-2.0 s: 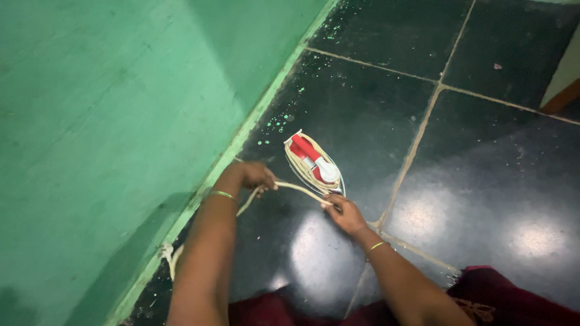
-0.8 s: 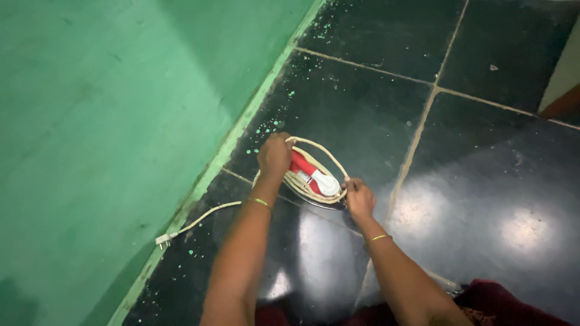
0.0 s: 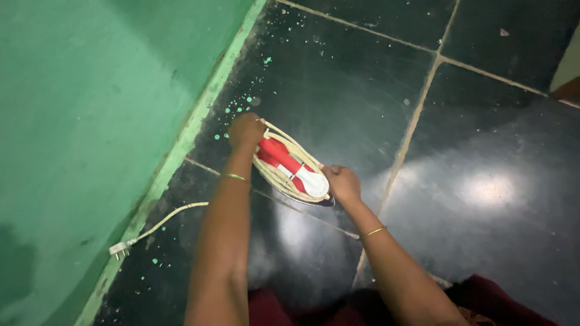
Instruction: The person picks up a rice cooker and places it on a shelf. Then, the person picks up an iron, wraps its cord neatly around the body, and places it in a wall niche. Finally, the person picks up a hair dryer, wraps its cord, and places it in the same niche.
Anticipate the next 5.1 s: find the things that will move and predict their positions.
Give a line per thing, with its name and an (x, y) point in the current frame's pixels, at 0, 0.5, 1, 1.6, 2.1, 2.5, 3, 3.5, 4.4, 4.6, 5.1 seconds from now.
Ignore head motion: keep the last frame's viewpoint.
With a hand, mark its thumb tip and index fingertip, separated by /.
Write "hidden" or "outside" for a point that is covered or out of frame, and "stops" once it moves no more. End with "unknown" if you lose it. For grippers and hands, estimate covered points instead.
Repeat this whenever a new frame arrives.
red and white iron with cream cord: (291, 168) (292, 172) (289, 168) (290, 167) (288, 164) (289, 170) (289, 193) (295, 199) (306, 190) (308, 188) (312, 176)
left hand: (262, 119)/(258, 122) (256, 125)/(252, 129) (247, 143)/(247, 146) (273, 191)/(266, 184) (325, 258)/(317, 234) (329, 268)/(328, 250) (346, 255)/(346, 249) (349, 229)/(352, 215) (284, 164)/(283, 154) (282, 149)/(281, 145) (283, 130)/(282, 129)
right hand: (321, 164)/(324, 174) (301, 152)/(307, 148) (279, 162)/(295, 155) (277, 160)/(290, 149) (273, 157)/(286, 146) (294, 168)/(294, 160) (350, 236)/(340, 226) (353, 212)/(347, 210) (338, 180)/(338, 194) (336, 178)/(337, 194) (344, 170)/(348, 184)

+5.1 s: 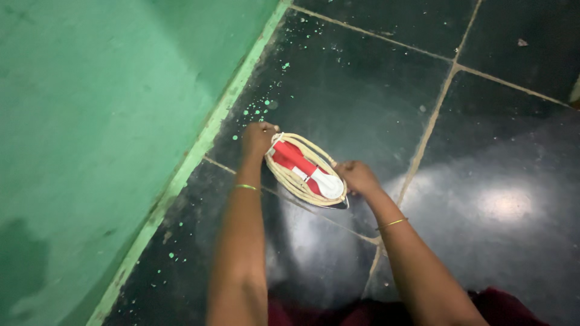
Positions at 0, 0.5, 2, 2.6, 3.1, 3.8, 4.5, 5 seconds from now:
red and white iron with cream cord: (304, 170) (285, 194) (301, 219) (304, 225) (302, 231) (304, 218) (300, 225) (299, 229)
left hand: (276, 129)/(275, 128) (244, 170)/(242, 161) (278, 184)/(256, 160) (294, 202)/(273, 176) (305, 197)/(293, 171) (279, 193)/(280, 192) (279, 192)/(273, 196) (276, 194)/(272, 192)
right hand: (334, 163)/(339, 176) (274, 200)/(278, 186) (298, 142)/(301, 134) (329, 151)/(332, 149) (318, 169)/(316, 167) (289, 191)/(284, 180) (293, 184)/(288, 173) (294, 197)/(282, 188)

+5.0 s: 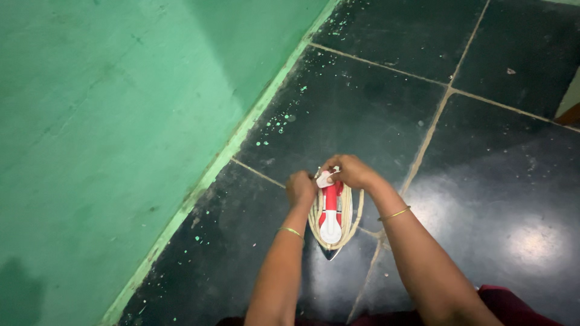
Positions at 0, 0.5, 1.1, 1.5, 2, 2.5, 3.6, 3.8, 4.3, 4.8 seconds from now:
red and white iron with cream cord: (331, 211) (328, 212) (333, 213) (332, 214) (331, 209) (332, 213) (338, 220) stops
left hand: (316, 178)/(312, 177) (314, 179)/(309, 181) (315, 179)/(314, 176) (315, 179)/(313, 188) (326, 165)/(321, 156) (340, 189)/(340, 166) (350, 178)/(347, 175) (351, 178)/(348, 177) (350, 182)/(347, 176) (349, 195)/(351, 182)
right hand: (332, 180)/(322, 171) (332, 178)/(327, 165) (328, 188)/(319, 179) (329, 188)/(320, 179) (361, 181)/(356, 174) (369, 177)/(364, 175) (366, 188)/(358, 185) (364, 192)/(358, 189) (363, 192)/(362, 185) (366, 191)/(362, 184)

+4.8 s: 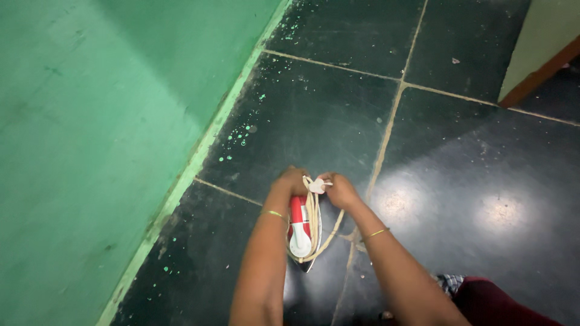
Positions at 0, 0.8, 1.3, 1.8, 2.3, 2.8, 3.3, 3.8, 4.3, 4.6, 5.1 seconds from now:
red and white iron with cream cord: (304, 224) (306, 226) (307, 227) (301, 228) (302, 226) (304, 225) (305, 226) (304, 228) (301, 218) (304, 217) (301, 212)
left hand: (308, 194)/(308, 181) (319, 194)/(308, 178) (308, 192)/(309, 184) (305, 195)/(306, 189) (307, 200)/(308, 181) (315, 193)/(311, 180) (315, 194)/(314, 177) (309, 195)/(307, 180) (304, 184)/(272, 159) (313, 192)/(274, 178) (309, 196)/(274, 172)
right hand: (324, 188)/(319, 181) (314, 190)/(316, 184) (317, 192)/(319, 183) (314, 190)/(315, 184) (313, 191)/(315, 190) (314, 189)/(312, 195) (314, 185)/(313, 191) (318, 171)/(316, 174) (315, 190)/(313, 189) (316, 188)/(315, 189) (315, 176)/(318, 174)

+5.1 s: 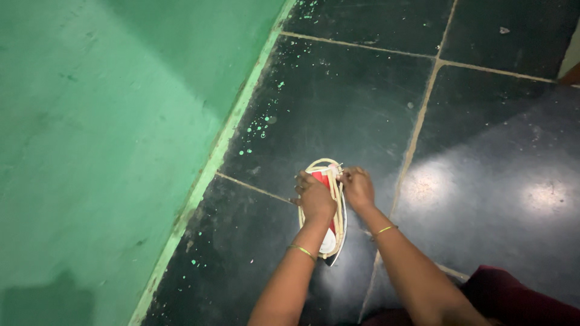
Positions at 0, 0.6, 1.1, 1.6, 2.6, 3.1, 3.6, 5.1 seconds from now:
red and white iron with cream cord: (324, 212) (323, 215) (316, 218) (315, 228) (261, 128) outside hidden hidden
left hand: (333, 197)/(298, 172) (330, 193)/(298, 173) (301, 181)/(287, 179) (274, 195)/(275, 198) (270, 151)/(292, 132) (274, 68)/(304, 48) (273, 155)/(323, 141) unknown
right hand: (339, 177)/(342, 174) (335, 180)/(337, 173) (332, 173)/(335, 173) (308, 200)/(313, 200) (288, 146)/(297, 134) (295, 35)/(314, 26) (275, 239)/(302, 212) unknown

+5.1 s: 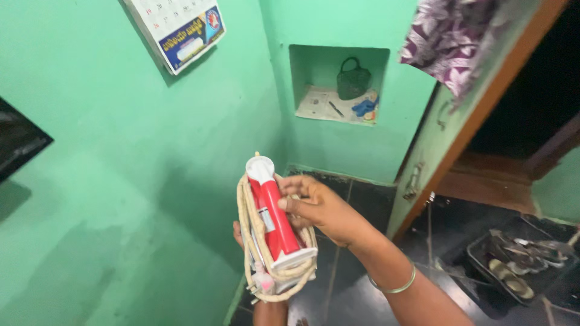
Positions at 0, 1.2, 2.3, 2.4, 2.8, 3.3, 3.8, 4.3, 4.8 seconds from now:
red and white iron with cream cord: (274, 228) (306, 55) (315, 104) (318, 105) (307, 101) (299, 73) stops
left hand: (238, 226)/(270, 207) (285, 109)/(298, 113) (306, 157)/(309, 165) (306, 160)/(309, 168) (299, 158)/(301, 168) (285, 122)/(290, 125) (296, 109)/(302, 112) (318, 108)/(325, 112) (324, 135)/(331, 138)
right hand: (284, 203)/(280, 187) (307, 84)/(305, 87) (313, 112)/(312, 113) (315, 113)/(313, 114) (311, 111)/(310, 113) (327, 105)/(325, 108) (350, 107)/(346, 108) (375, 124)/(373, 123) (390, 161)/(388, 158)

